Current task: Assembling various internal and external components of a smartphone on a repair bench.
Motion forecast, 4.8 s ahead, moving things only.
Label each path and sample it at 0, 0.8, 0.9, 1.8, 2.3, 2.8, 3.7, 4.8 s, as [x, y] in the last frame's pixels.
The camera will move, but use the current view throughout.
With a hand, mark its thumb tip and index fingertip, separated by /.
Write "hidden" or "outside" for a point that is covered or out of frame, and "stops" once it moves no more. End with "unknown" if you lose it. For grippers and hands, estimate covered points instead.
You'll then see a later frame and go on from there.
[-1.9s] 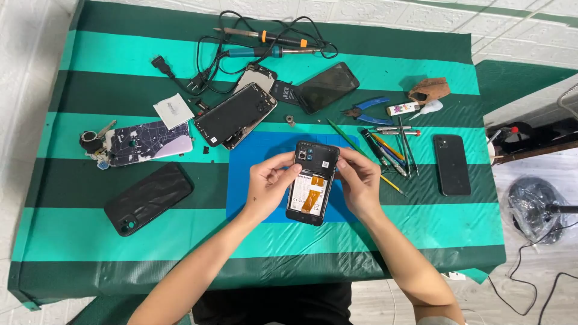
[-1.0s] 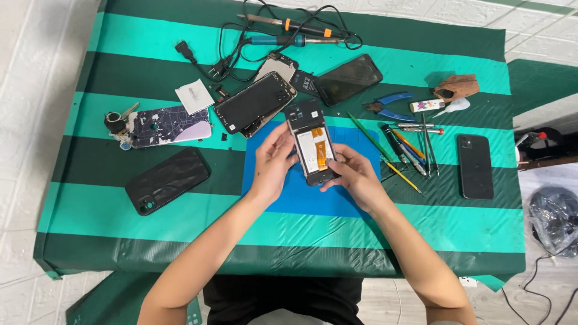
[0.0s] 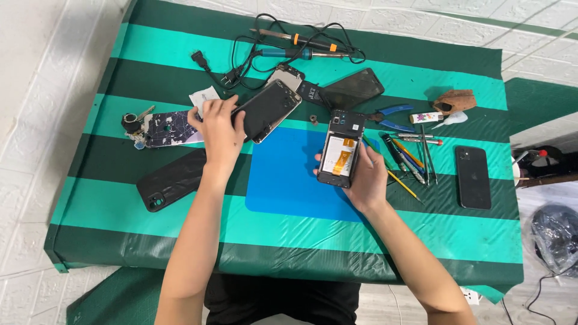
black smartphone body: [341, 149] [346, 147] [347, 148] [357, 144] [357, 144] [366, 140] [354, 148] [347, 150]
black phone back cover: [266, 109] [297, 109] [304, 112] [310, 117] [316, 116] [316, 141] [340, 140] [343, 147]
left hand: [235, 110]/[235, 99] [269, 114]/[279, 116] [275, 117]/[286, 117] [297, 140]/[307, 129] [290, 130]/[313, 129] [311, 168]/[306, 114] [324, 176]/[327, 145] [328, 184]/[335, 152]
right hand: [367, 142]/[341, 130] [377, 144]/[351, 129] [377, 143]/[351, 128] [390, 145]/[360, 128] [378, 145]/[357, 131] [385, 142]/[366, 127] [339, 166]/[361, 133] [331, 172]/[348, 136]

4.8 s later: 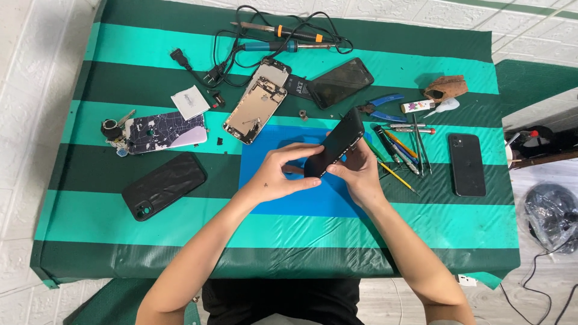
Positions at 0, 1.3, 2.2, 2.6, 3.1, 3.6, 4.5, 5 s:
black smartphone body: [338, 144] [345, 147] [346, 144] [343, 144] [325, 150] [321, 145] [317, 138] [314, 136]
black phone back cover: [333, 142] [343, 143] [344, 140] [341, 140] [325, 146] [321, 143] hidden hidden
left hand: [319, 181]/[325, 147] [318, 175]/[333, 146] [316, 175]/[330, 149] [308, 165]/[323, 144] [290, 152]/[306, 148] [284, 148]/[297, 133] [288, 158]/[283, 122] [285, 156]/[283, 118]
right hand: [322, 168]/[339, 129] [332, 161]/[343, 129] [346, 149]/[335, 128] [337, 153]/[337, 141] [344, 156]/[348, 138] [348, 151]/[348, 143] [357, 138]/[351, 126] [349, 146]/[346, 130]

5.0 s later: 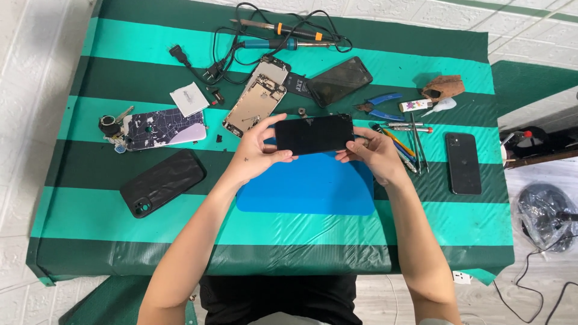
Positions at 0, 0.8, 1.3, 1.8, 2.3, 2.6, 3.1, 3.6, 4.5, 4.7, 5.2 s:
black smartphone body: [314, 135] [331, 138] [325, 143] [321, 151] [325, 165] [327, 163] [331, 163] [334, 149] [323, 156] [329, 149] [327, 165]
black phone back cover: hidden [331, 136] [325, 142] [321, 150] [325, 164] [327, 162] [331, 162] [328, 160] [323, 156] [329, 149] [327, 165]
left hand: [285, 154]/[283, 116] [288, 144]/[298, 131] [284, 142]/[301, 137] [303, 150]/[311, 145] [312, 163]/[322, 160] [311, 160]/[320, 157] [301, 157]/[322, 157] [304, 151]/[305, 133] [307, 156]/[318, 144] [306, 152]/[315, 143] [309, 161]/[318, 160]
right hand: [348, 145]/[345, 129] [364, 139]/[351, 132] [360, 146]/[348, 140] [353, 153]/[344, 147] [332, 172]/[330, 163] [333, 169]/[330, 162] [338, 170]/[335, 163] [355, 147]/[350, 139] [322, 162]/[324, 158] [329, 156]/[332, 153] [319, 170]/[324, 158]

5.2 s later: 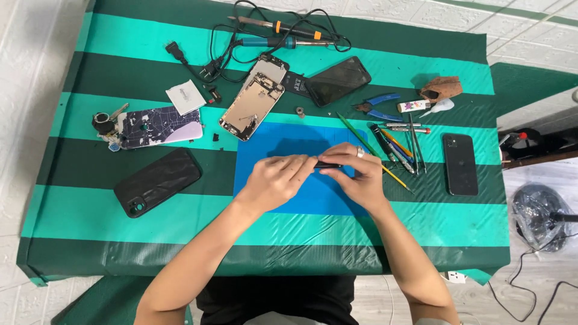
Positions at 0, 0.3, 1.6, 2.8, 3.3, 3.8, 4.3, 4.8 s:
black smartphone body: [323, 166] [321, 160] [300, 159] [303, 142] [313, 152] [316, 156] [319, 161] [316, 173]
black phone back cover: [323, 166] [321, 160] [300, 160] hidden [313, 154] [317, 158] [319, 162] [316, 175]
left hand: [306, 161]/[315, 160] [303, 158]/[312, 155] [290, 163]/[301, 151] [277, 129]/[283, 121] [293, 147]/[307, 131] [300, 161]/[313, 154] [298, 161]/[309, 156] [315, 174]/[324, 166]
right hand: [316, 171]/[320, 159] [322, 163]/[327, 156] [313, 164]/[310, 157] [322, 169]/[337, 124] [329, 154]/[331, 146] [332, 156]/[335, 147] [329, 163]/[334, 154] [316, 172]/[322, 174]

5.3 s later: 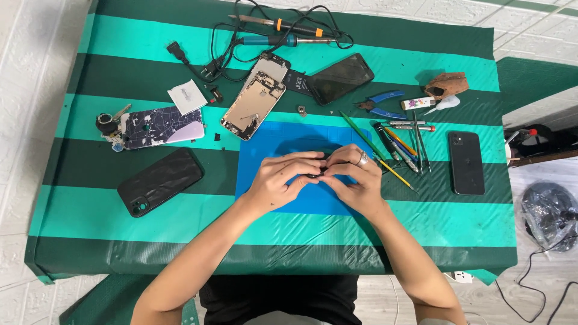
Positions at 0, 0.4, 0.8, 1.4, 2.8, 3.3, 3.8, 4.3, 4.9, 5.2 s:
black smartphone body: [319, 173] [319, 173] [320, 174] [321, 171] [317, 167] [318, 169] [310, 154] [317, 157] [315, 166] [314, 165]
black phone back cover: [319, 175] [319, 175] [320, 176] [321, 174] [317, 172] [318, 174] [310, 156] [317, 164] stops
left hand: [320, 176]/[324, 172] [319, 174]/[323, 172] [320, 176]/[323, 173] [320, 174]/[320, 171] [318, 171]/[312, 169] [319, 172]/[314, 172] [299, 149]/[297, 148] [303, 159]/[299, 158] [312, 163]/[315, 163] [311, 160]/[314, 159]
right hand: [317, 174]/[323, 174] [318, 174]/[323, 175] [318, 174]/[323, 176] [318, 172]/[324, 166] [318, 176]/[324, 169] [318, 177]/[325, 173] [334, 163]/[335, 152] [342, 170]/[343, 164] [319, 170]/[323, 167] [318, 166]/[323, 164]

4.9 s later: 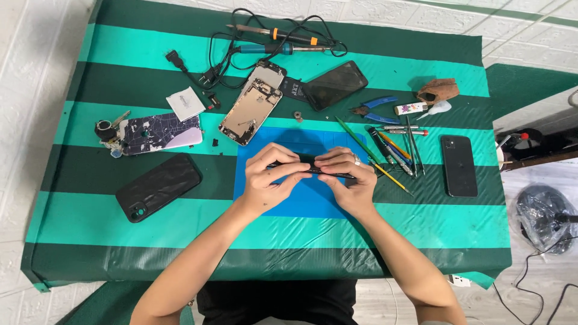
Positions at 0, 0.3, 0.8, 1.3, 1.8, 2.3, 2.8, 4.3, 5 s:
black smartphone body: [312, 169] [310, 168] [310, 142] [309, 151] [306, 146] [311, 142] [312, 145] [333, 141] [322, 149]
black phone back cover: [312, 172] [310, 170] [310, 142] [309, 151] [306, 146] [311, 142] [309, 144] hidden hidden
left hand: [309, 166]/[312, 166] [307, 163]/[310, 162] [282, 139]/[258, 116] [304, 156]/[298, 140] [296, 150]/[289, 129] [295, 150]/[294, 135] [311, 171]/[305, 137] [299, 154]/[309, 158] [303, 159]/[288, 182]
right hand: [316, 174]/[319, 171] [315, 170]/[320, 168] [319, 155]/[316, 150] [320, 160]/[313, 150] [314, 163]/[309, 143] [319, 164]/[315, 142] [310, 171]/[312, 141] [345, 143]/[341, 146] [333, 142]/[328, 149]

